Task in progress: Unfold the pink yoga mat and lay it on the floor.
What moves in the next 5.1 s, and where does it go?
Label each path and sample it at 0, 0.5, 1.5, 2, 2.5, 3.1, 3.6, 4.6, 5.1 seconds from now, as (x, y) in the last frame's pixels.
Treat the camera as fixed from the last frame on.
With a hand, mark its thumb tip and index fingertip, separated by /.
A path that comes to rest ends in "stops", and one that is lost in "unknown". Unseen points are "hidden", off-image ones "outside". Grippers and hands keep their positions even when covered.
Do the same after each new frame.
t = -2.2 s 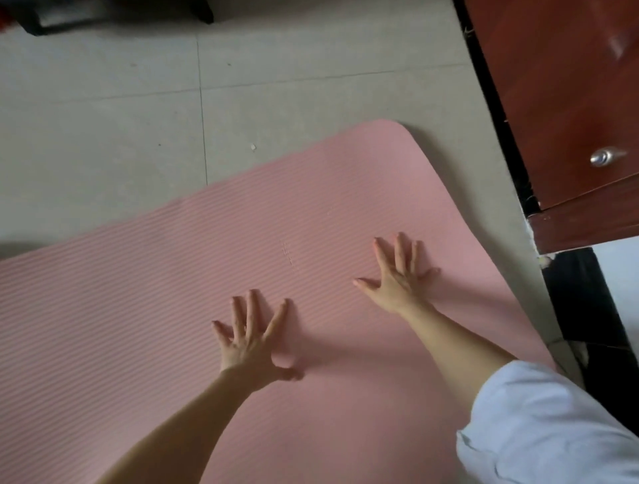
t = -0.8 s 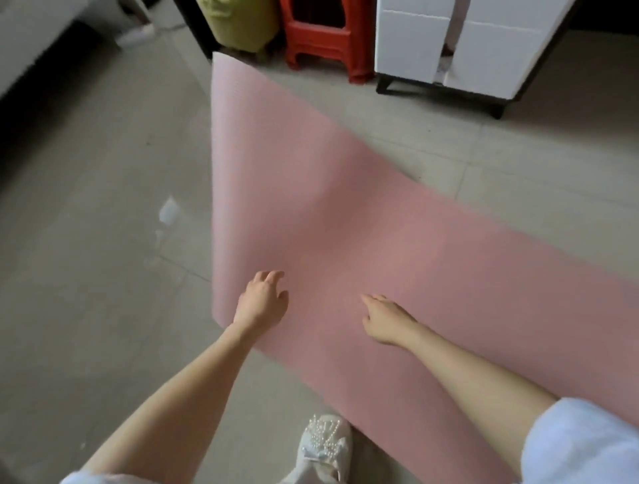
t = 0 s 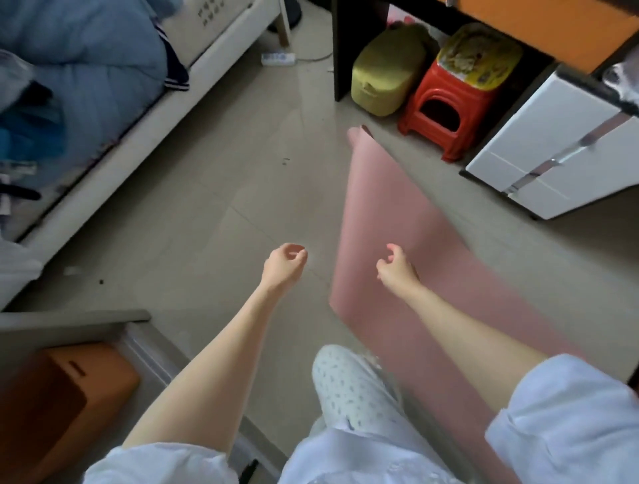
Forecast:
pink yoga mat: (439, 289) (439, 289) (439, 289) (364, 211) (344, 160) (335, 157) (320, 170) (315, 226) (309, 229)
left hand: (302, 253)/(305, 252) (258, 89)/(263, 97) (320, 116)/(326, 115) (345, 143)/(348, 141) (335, 121)/(335, 125) (342, 99)/(348, 104) (342, 127)/(355, 127) (301, 185)/(310, 190) (279, 174)/(288, 174)
right hand: (380, 263)/(386, 247) (335, 125)/(334, 133) (318, 161)/(333, 165) (331, 179)/(347, 180) (334, 157)/(358, 158) (320, 170)/(325, 176) (307, 160)/(311, 169) (278, 203)/(283, 211) (264, 188)/(263, 193)

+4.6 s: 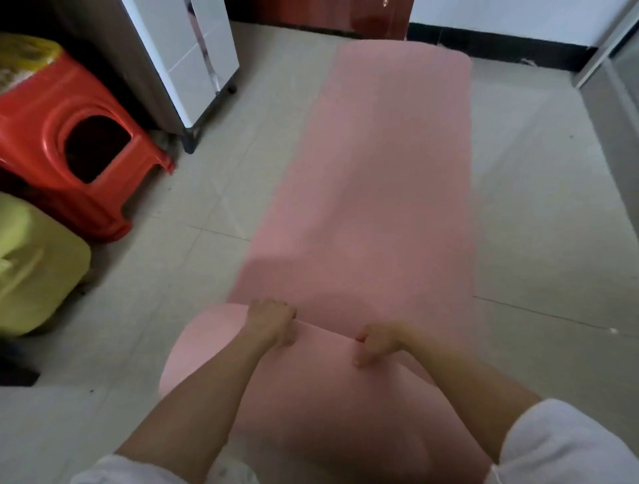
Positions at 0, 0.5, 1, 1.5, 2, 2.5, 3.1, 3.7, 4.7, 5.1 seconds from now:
pink yoga mat: (369, 250) (375, 231) (357, 291) (350, 325) (344, 335) (344, 353) (325, 343) (345, 343) (322, 320) (337, 288)
left hand: (289, 333)/(289, 314) (293, 379)/(277, 366) outside outside outside outside outside outside outside outside/(384, 459)
right hand: (354, 360)/(357, 350) (349, 401)/(367, 393) outside outside outside outside outside outside outside (437, 473)/(421, 446)

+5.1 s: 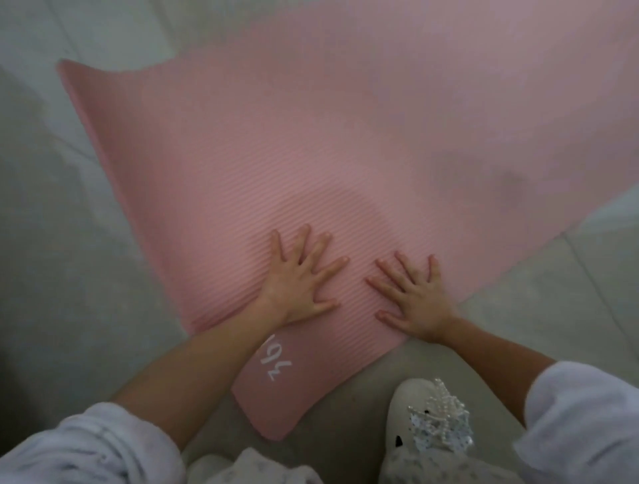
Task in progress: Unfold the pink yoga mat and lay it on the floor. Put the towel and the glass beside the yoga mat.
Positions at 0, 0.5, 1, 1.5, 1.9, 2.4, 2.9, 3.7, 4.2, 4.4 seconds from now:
pink yoga mat: (409, 150) (494, 109) stops
left hand: (339, 298)/(342, 256) (427, 224)/(402, 160) unknown
right hand: (377, 304)/(377, 285) (547, 253)/(518, 249) unknown

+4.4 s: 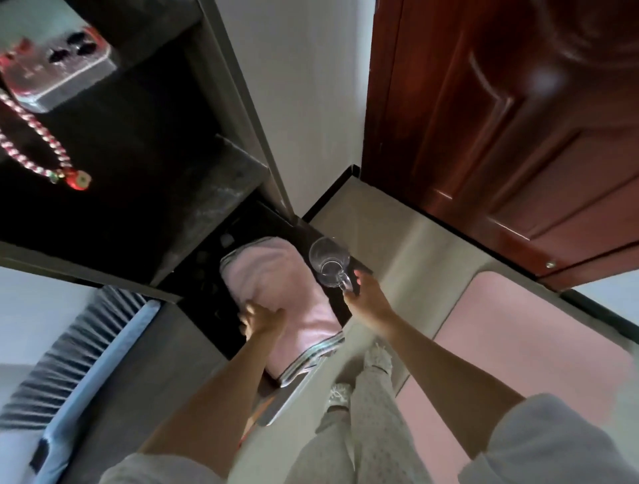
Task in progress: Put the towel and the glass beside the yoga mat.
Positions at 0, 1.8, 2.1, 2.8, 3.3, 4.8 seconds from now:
pink towel with striped edge: (283, 304) outside outside outside outside outside
clear glass mug: (330, 262) outside outside outside outside outside
left hand: (282, 310)/(247, 305) outside outside outside outside outside
right hand: (347, 293)/(356, 275) outside outside outside outside outside

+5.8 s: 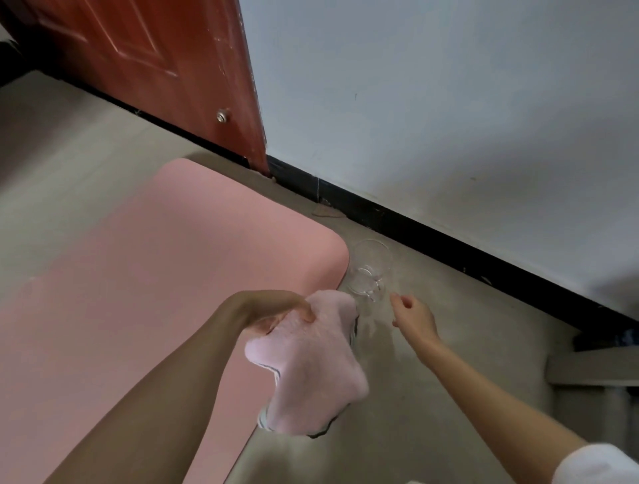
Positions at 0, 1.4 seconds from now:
pink towel with striped edge: (310, 364) (345, 335)
left hand: (314, 325)/(317, 324) (328, 342)/(328, 308)
right hand: (389, 293)/(387, 302) (354, 350)/(355, 321)

